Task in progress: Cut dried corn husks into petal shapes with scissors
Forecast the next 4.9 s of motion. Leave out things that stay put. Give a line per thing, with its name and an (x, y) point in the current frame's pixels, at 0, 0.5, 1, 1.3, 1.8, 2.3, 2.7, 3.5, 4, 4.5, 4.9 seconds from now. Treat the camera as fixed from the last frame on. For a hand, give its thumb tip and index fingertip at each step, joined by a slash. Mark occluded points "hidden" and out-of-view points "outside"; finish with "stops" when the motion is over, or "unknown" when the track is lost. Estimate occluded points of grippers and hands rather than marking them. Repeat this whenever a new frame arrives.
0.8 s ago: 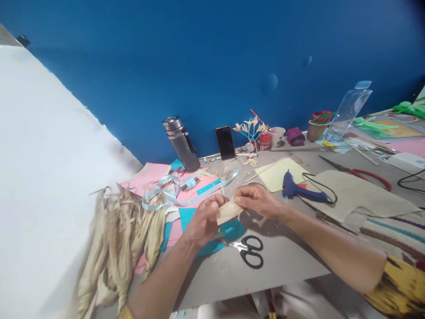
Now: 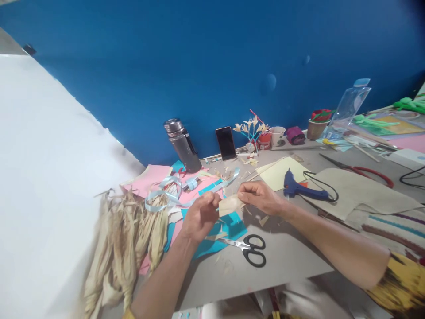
broad dried corn husk piece: (230, 206) (228, 202) (228, 201) (228, 197) (227, 197) (227, 192) (232, 206) (238, 201) (235, 210) (235, 207) (235, 202)
left hand: (215, 197)/(216, 204) (214, 197)/(219, 199) (227, 204)/(226, 201) (221, 202)/(221, 202) (211, 193)/(213, 195) (225, 197)/(225, 194) (235, 204)/(234, 208) (239, 211)/(231, 213) (235, 217)/(228, 216) (232, 214)/(226, 214) (233, 210)/(228, 210)
right hand: (236, 197)/(243, 204) (235, 195)/(242, 203) (235, 193)/(243, 202) (236, 192)/(242, 201) (236, 192)/(242, 201) (233, 191)/(236, 197) (230, 202)/(234, 205) (233, 208)/(241, 205) (240, 203)/(238, 203) (247, 190)/(237, 189) (241, 192)/(234, 189)

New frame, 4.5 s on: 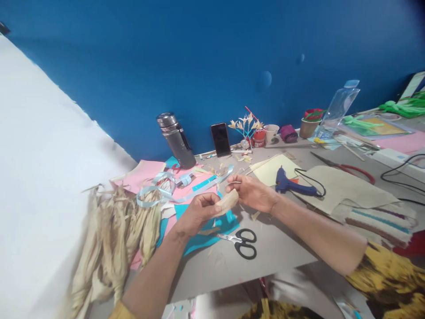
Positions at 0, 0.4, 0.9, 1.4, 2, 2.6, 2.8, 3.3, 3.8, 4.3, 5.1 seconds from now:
black-handled scissors: (238, 241) (238, 241) (238, 241) (238, 241) (238, 241) (238, 241) (238, 241) (238, 241) (237, 242) (232, 224) (235, 172)
broad dried corn husk piece: (227, 202) (228, 198) (224, 190) (223, 189) (224, 189) (222, 193) (223, 196) (221, 204) (207, 189) (186, 184) (201, 183)
left hand: (224, 209)/(218, 209) (226, 205)/(220, 206) (222, 199)/(217, 201) (222, 197)/(216, 200) (225, 198)/(221, 199) (226, 203)/(226, 202) (224, 199)/(223, 202) (221, 197)/(216, 203) (208, 189)/(203, 193) (184, 186)/(184, 188) (198, 192)/(194, 184)
right hand: (239, 185)/(230, 185) (233, 187)/(227, 185) (231, 190)/(228, 189) (229, 189)/(229, 187) (225, 193)/(226, 193) (225, 193)/(228, 193) (225, 195)/(228, 192) (223, 199)/(227, 195) (243, 245)/(248, 233) (248, 228)/(244, 226) (235, 183)/(231, 182)

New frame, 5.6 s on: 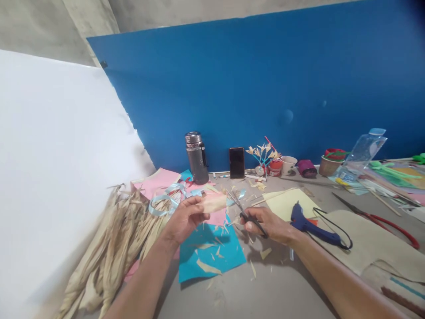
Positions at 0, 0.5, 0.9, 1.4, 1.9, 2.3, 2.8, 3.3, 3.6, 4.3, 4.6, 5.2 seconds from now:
black-handled scissors: (244, 214) (253, 206) (240, 219) (239, 228) stops
broad dried corn husk piece: (214, 204) (228, 210) (211, 201) (212, 200) (214, 204) (215, 206) (216, 208) (217, 209) (217, 208) (226, 214) (222, 218) (223, 217)
left hand: (206, 208)/(204, 204) (217, 209)/(221, 202) (216, 206)/(218, 206) (217, 208)/(219, 207) (217, 209)/(219, 211) (222, 215)/(224, 217) (222, 218)/(225, 220) (216, 213)/(218, 211) (216, 211)/(215, 208) (221, 211)/(219, 214) (210, 203)/(215, 202) (217, 210)/(217, 211)
right hand: (245, 223)/(244, 225) (240, 219)/(244, 213) (236, 229)/(241, 231) (236, 244)/(248, 241) (236, 245)/(251, 247) (236, 245)/(250, 246) (235, 247)/(250, 248) (233, 245)/(251, 248) (233, 247)/(251, 244) (233, 245)/(248, 246) (233, 248)/(250, 247) (232, 243)/(250, 242)

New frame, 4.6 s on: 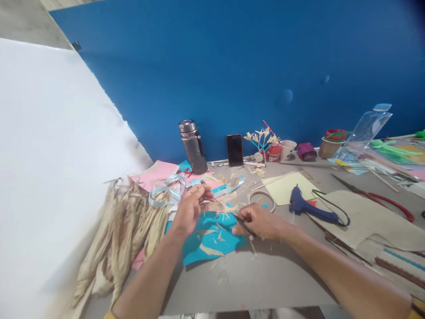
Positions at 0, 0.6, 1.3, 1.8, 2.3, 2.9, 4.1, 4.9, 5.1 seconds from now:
black-handled scissors: (238, 219) (239, 216) (235, 221) (246, 200) (247, 207) (245, 200) (250, 199) (254, 192) (256, 190)
broad dried corn husk piece: (220, 206) (221, 205) (223, 248) stops
small corn husk strip: hidden hidden (207, 196) (231, 207) (235, 222) (234, 214) (236, 218) (237, 206) (235, 201)
left hand: (208, 192)/(213, 191) (215, 198)/(215, 199) (212, 195)/(211, 199) (233, 209)/(228, 210) (235, 221)/(229, 223) (237, 213)/(231, 218) (238, 217)/(236, 223) (232, 207)/(228, 213) (230, 204)/(225, 209)
right hand: (233, 232)/(249, 231) (232, 228)/(249, 226) (235, 231)/(250, 230) (233, 214)/(237, 207) (238, 228)/(241, 218) (235, 217)/(238, 210) (239, 216)/(240, 208) (243, 205)/(245, 200) (243, 200)/(245, 197)

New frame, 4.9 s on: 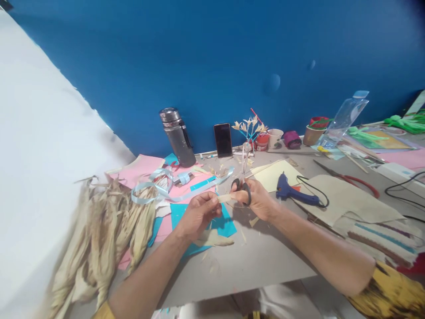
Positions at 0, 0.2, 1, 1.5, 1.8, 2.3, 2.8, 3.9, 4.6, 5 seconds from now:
black-handled scissors: (242, 183) (244, 180) (241, 183) (223, 199) (223, 202) stops
small corn husk strip: (225, 198) (223, 192) (226, 200) (207, 183) (208, 186) stops
left hand: (220, 198)/(217, 205) (218, 196)/(214, 202) (225, 202)/(221, 208) (210, 191)/(209, 196) (211, 192)/(211, 197) (213, 193)/(212, 198) (214, 194)/(212, 199) stops
right hand: (231, 196)/(234, 190) (232, 191)/(234, 187) (230, 196)/(233, 190) (222, 208)/(226, 216) (220, 212)/(226, 225) (220, 212)/(227, 225) (218, 215)/(230, 225) (215, 220)/(229, 226) (217, 216)/(229, 227) (216, 216)/(229, 227)

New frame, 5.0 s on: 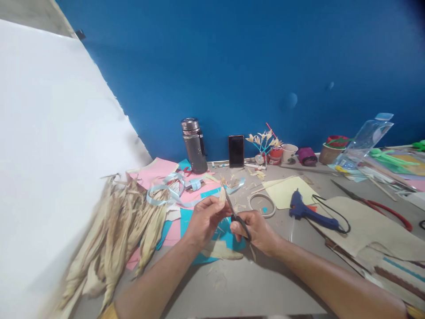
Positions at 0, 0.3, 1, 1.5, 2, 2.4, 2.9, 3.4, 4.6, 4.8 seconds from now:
black-handled scissors: (234, 214) (234, 214) (254, 193) (253, 193) (252, 195) (243, 199) (233, 215) stops
small corn husk strip: (222, 196) (222, 196) (233, 203) (236, 207) (235, 207) (229, 203) (219, 199) stops
left hand: (226, 203)/(222, 209) (226, 203)/(222, 209) (226, 211)/(230, 213) (227, 214)/(235, 214) (231, 211)/(229, 213) (229, 207)/(224, 208) (222, 205)/(219, 207) stops
right hand: (229, 226)/(239, 240) (228, 226)/(241, 240) (242, 200)/(243, 207) (241, 204)/(244, 202) (242, 209)/(244, 204) (235, 209)/(241, 215) (227, 224)/(239, 236) (224, 229)/(239, 240) stops

